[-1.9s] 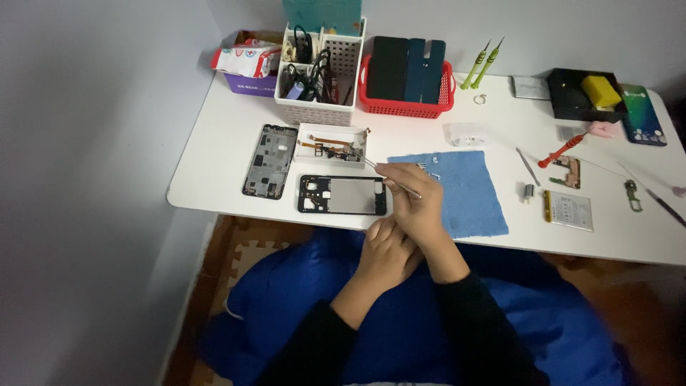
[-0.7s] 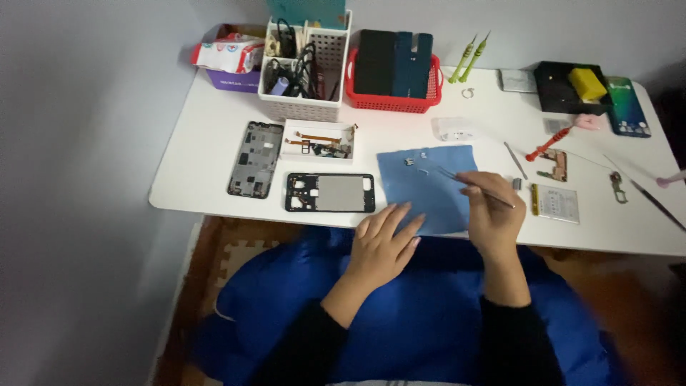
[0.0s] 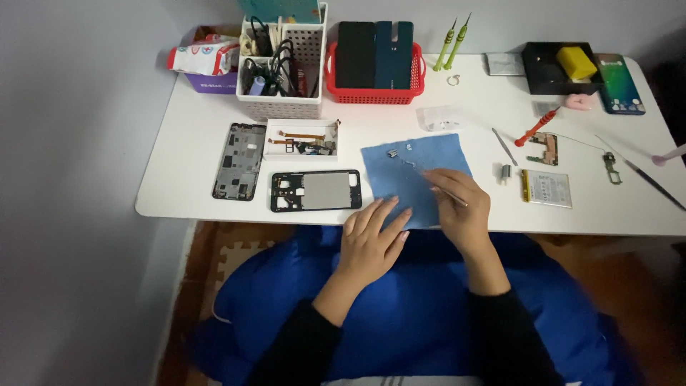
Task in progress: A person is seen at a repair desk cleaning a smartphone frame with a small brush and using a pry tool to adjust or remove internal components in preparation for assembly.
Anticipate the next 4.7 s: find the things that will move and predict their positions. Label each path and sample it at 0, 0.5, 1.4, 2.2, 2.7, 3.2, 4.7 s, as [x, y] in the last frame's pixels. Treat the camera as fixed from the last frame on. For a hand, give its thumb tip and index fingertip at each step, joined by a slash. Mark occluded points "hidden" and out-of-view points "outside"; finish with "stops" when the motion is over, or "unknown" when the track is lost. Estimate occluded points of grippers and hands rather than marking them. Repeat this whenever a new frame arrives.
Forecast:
silver tweezers: [437, 186] [440, 187] [448, 175] [454, 181] [447, 179] [450, 182] [376, 180]
left hand: [408, 231]/[413, 210] [407, 232]/[414, 211] [407, 232]/[413, 211] [407, 232]/[412, 210] [406, 232]/[413, 210] [406, 232]/[413, 211] [403, 233]/[399, 224]
right hand: [433, 179]/[424, 171] [438, 178]/[427, 174] [449, 173]/[442, 168] [451, 175]/[442, 168] [448, 176]/[439, 171] [451, 177]/[438, 171] [369, 175]/[356, 169]

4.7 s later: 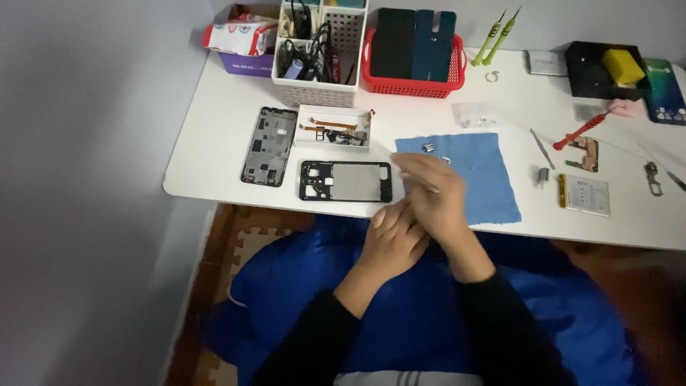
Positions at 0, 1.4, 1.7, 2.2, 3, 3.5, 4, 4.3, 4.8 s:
silver tweezers: [412, 175] [472, 184] [471, 185] [465, 187] [447, 183] [464, 175] [493, 189] [492, 190] [400, 146]
small square metal module: [428, 147] [428, 147] [428, 147] [427, 146] [402, 139] hidden hidden hidden hidden
left hand: [431, 231]/[428, 221] [433, 229]/[446, 210] [434, 228]/[445, 209] [433, 228]/[443, 211] [434, 228]/[439, 214] [430, 228]/[443, 211] [433, 229]/[447, 209] [432, 227]/[445, 209] [430, 231]/[433, 218]
right hand: [404, 169]/[393, 162] [467, 178]/[455, 173] [470, 179]/[458, 174] [460, 180]/[449, 174] [445, 177]/[430, 173] [453, 160]/[440, 159] [493, 185]/[484, 182] [489, 185]/[479, 181] [394, 143]/[387, 138]

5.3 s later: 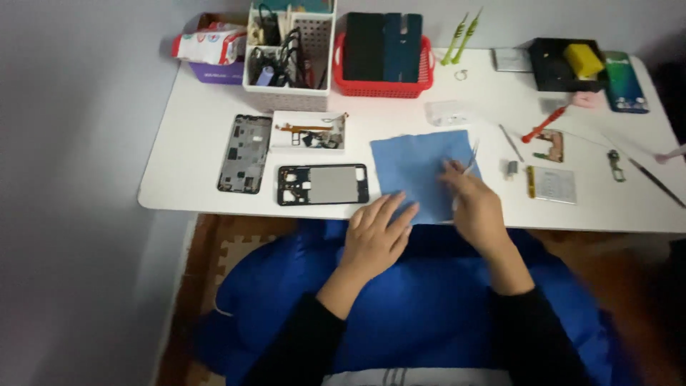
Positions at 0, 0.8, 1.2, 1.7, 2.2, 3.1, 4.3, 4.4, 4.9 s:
silver tweezers: [466, 172] [492, 182] [524, 186] [506, 168] [546, 226] [622, 185] [616, 186] stops
thin black brush: [650, 177] [650, 177] [650, 177] [650, 177] [650, 177] [650, 177] [650, 208] [589, 192] [531, 181]
left hand: [409, 227]/[420, 206] [443, 197]/[419, 163] [441, 199]/[422, 163] [461, 134]/[458, 109] [464, 133]/[459, 105] [471, 131]/[466, 106] [475, 135]/[460, 106] [470, 128]/[463, 106] [364, 43]/[357, 30]
right hand: [455, 184]/[443, 179] [461, 197]/[455, 178] [499, 185]/[528, 145] [476, 188]/[475, 167] [515, 232]/[534, 203] [589, 204]/[605, 178] [608, 217]/[648, 220] [545, 214]/[617, 198] [493, 194]/[522, 156]

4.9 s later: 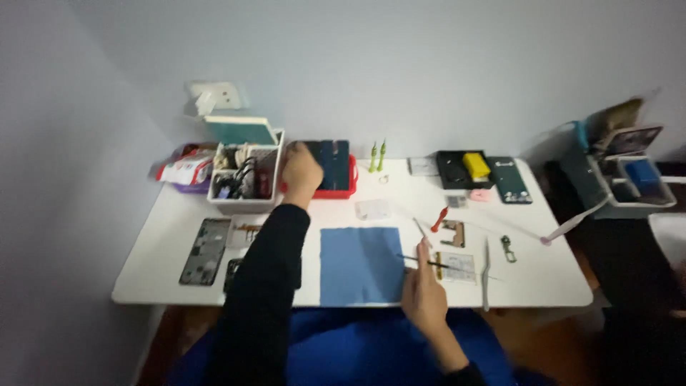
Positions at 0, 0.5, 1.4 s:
black phone panel: [310, 159] [317, 171] hidden
left hand: [307, 161]/[302, 152] [310, 154]/[302, 152] [345, 177]/[352, 169]

